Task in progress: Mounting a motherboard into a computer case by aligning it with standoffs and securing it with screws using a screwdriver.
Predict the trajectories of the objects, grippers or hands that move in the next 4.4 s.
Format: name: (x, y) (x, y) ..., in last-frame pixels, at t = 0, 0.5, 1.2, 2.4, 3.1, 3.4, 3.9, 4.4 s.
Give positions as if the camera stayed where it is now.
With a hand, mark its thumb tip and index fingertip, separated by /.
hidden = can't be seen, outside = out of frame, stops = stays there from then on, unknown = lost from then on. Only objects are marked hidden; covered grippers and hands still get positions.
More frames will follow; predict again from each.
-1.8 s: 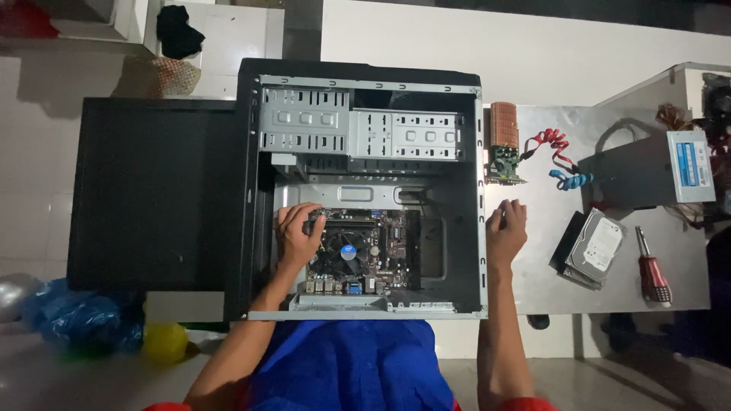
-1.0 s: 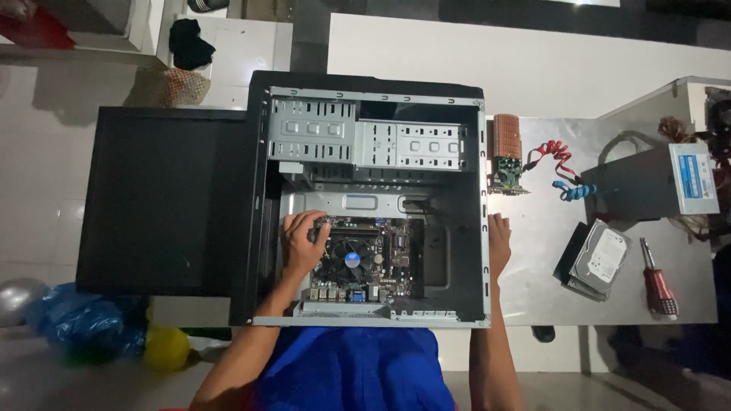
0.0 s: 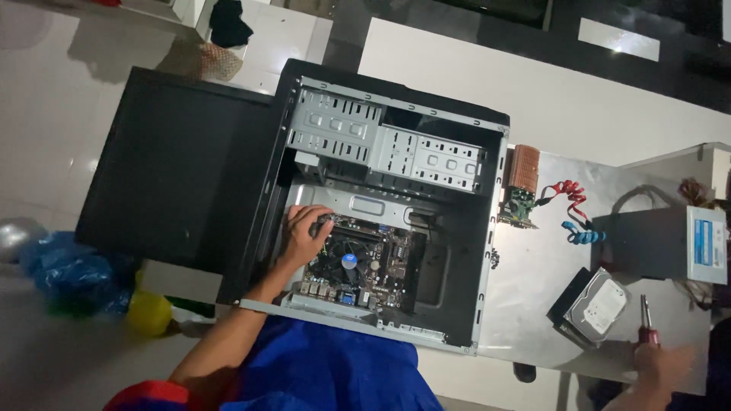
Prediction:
red-handled screwdriver: (648, 337) (637, 344) (599, 330) (505, 255) (534, 256) (530, 245) (473, 242) (550, 266)
left hand: (332, 220)/(332, 213) (329, 225)/(330, 217) (329, 224)/(330, 217) (330, 223)/(330, 218) (327, 225)/(329, 216) (316, 226)/(321, 214) (314, 233)/(317, 219) (320, 230)/(321, 222)
right hand: (672, 340)/(702, 334) (629, 341)/(639, 353) (620, 329)/(638, 331) (496, 251)/(499, 254) (518, 237)/(524, 238) (527, 219)/(526, 218) (493, 240)/(496, 231) (543, 241)/(544, 242)

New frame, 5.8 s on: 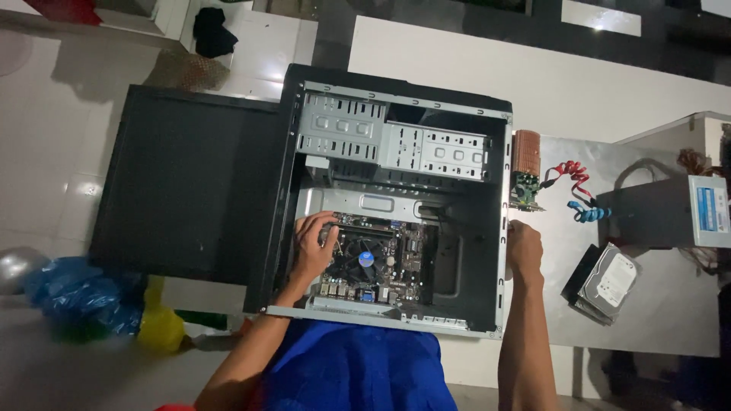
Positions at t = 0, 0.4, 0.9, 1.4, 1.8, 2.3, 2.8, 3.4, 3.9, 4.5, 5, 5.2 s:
red-handled screwdriver: hidden (534, 218) (528, 195) (462, 198) (420, 201) (416, 201) (405, 200) (427, 201) (420, 210) (565, 250) (541, 257) (537, 258)
left hand: (337, 225)/(337, 221) (334, 224)/(338, 218) (315, 259)/(310, 233) (319, 357)/(317, 365) (387, 198)/(395, 188) (384, 196)/(388, 191) (367, 179)/(370, 177) (379, 190)/(381, 189) (386, 198)/(389, 198) (382, 192)/(390, 190) stops
right hand: (508, 233)/(504, 230) (521, 212)/(520, 216) (499, 179)/(504, 173) (437, 193)/(438, 195) (387, 200)/(396, 196) (385, 199)/(393, 194) (402, 204)/(389, 191) (396, 203)/(403, 196) (392, 204)/(397, 196) (542, 243)/(548, 241) (524, 252)/(526, 247) (519, 251)/(523, 248)

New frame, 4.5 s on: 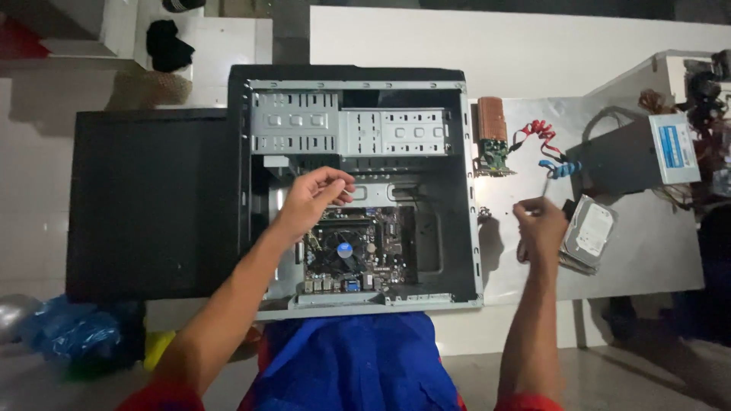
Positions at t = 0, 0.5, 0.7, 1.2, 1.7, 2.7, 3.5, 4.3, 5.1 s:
red-handled screwdriver: (538, 211) (517, 222) (512, 223) (508, 225) (528, 223) (502, 222) (429, 211) (379, 222) (367, 212)
left hand: (343, 183)/(351, 180) (342, 183)/(351, 180) (341, 182)/(350, 180) (341, 182)/(349, 180) (341, 183)/(349, 181) (340, 183)/(347, 181) (368, 202)/(376, 196) (345, 190)/(348, 184) (339, 194)/(342, 192)
right hand: (515, 207)/(521, 205) (500, 219)/(501, 214) (495, 219)/(498, 216) (490, 222)/(493, 218) (503, 215)/(507, 209) (488, 220)/(490, 218) (403, 201)/(405, 193) (381, 194)/(368, 196) (360, 217)/(359, 210)

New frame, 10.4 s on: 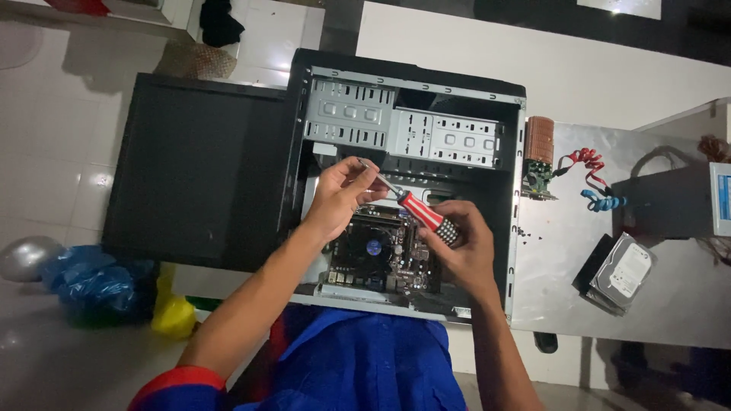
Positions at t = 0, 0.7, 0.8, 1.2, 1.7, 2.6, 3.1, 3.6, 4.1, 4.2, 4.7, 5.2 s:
red-handled screwdriver: (416, 207) (442, 200) (418, 200) (382, 184) (369, 186) (360, 189) (348, 199) hidden hidden hidden hidden (339, 193)
small metal screw: (361, 161) (380, 197) (368, 201) (350, 195) (342, 199) hidden hidden hidden hidden hidden hidden hidden
left hand: (372, 170)/(377, 169) (339, 161)/(344, 153) (349, 178)/(355, 174) (350, 248)/(356, 235) (352, 256)/(354, 238) (355, 262)/(355, 239) (358, 260)/(348, 244) (352, 259)/(353, 235) (360, 257)/(349, 242) (361, 257)/(351, 238) (358, 253)/(354, 233) (359, 252)/(354, 232)
right hand: (417, 232)/(439, 209) (447, 209)/(464, 189) (424, 206)/(437, 186) (383, 192)/(385, 173) (370, 193)/(370, 175) (361, 197)/(359, 177) (334, 197)/(336, 179) (323, 199)/(334, 177) (336, 201)/(329, 184) (337, 196)/(336, 187) (338, 187)/(340, 185) (336, 192)/(333, 183)

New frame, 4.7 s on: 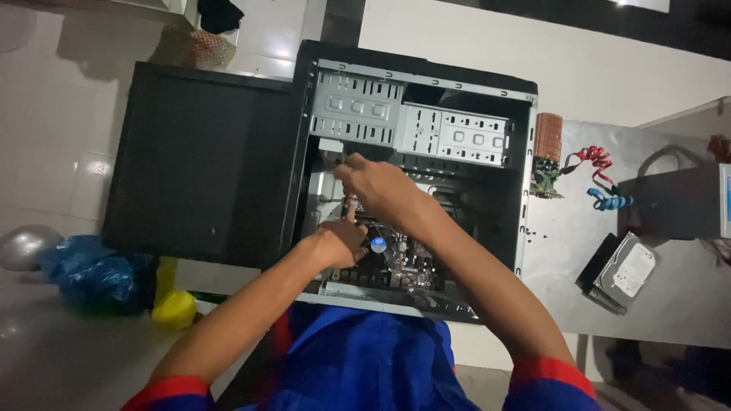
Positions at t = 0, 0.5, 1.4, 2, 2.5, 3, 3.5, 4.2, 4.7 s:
red-handled screwdriver: hidden (346, 191) (346, 186) (338, 186) (336, 190) (333, 188) (338, 186) (333, 169) (344, 168)
left hand: (364, 251)/(359, 231) (364, 250)/(358, 229) (354, 197)/(347, 173) (348, 200)/(345, 157) (348, 203)/(346, 158) (351, 199)/(346, 159) (342, 200)/(337, 136) (323, 166)/(336, 138) (318, 161)/(337, 140)

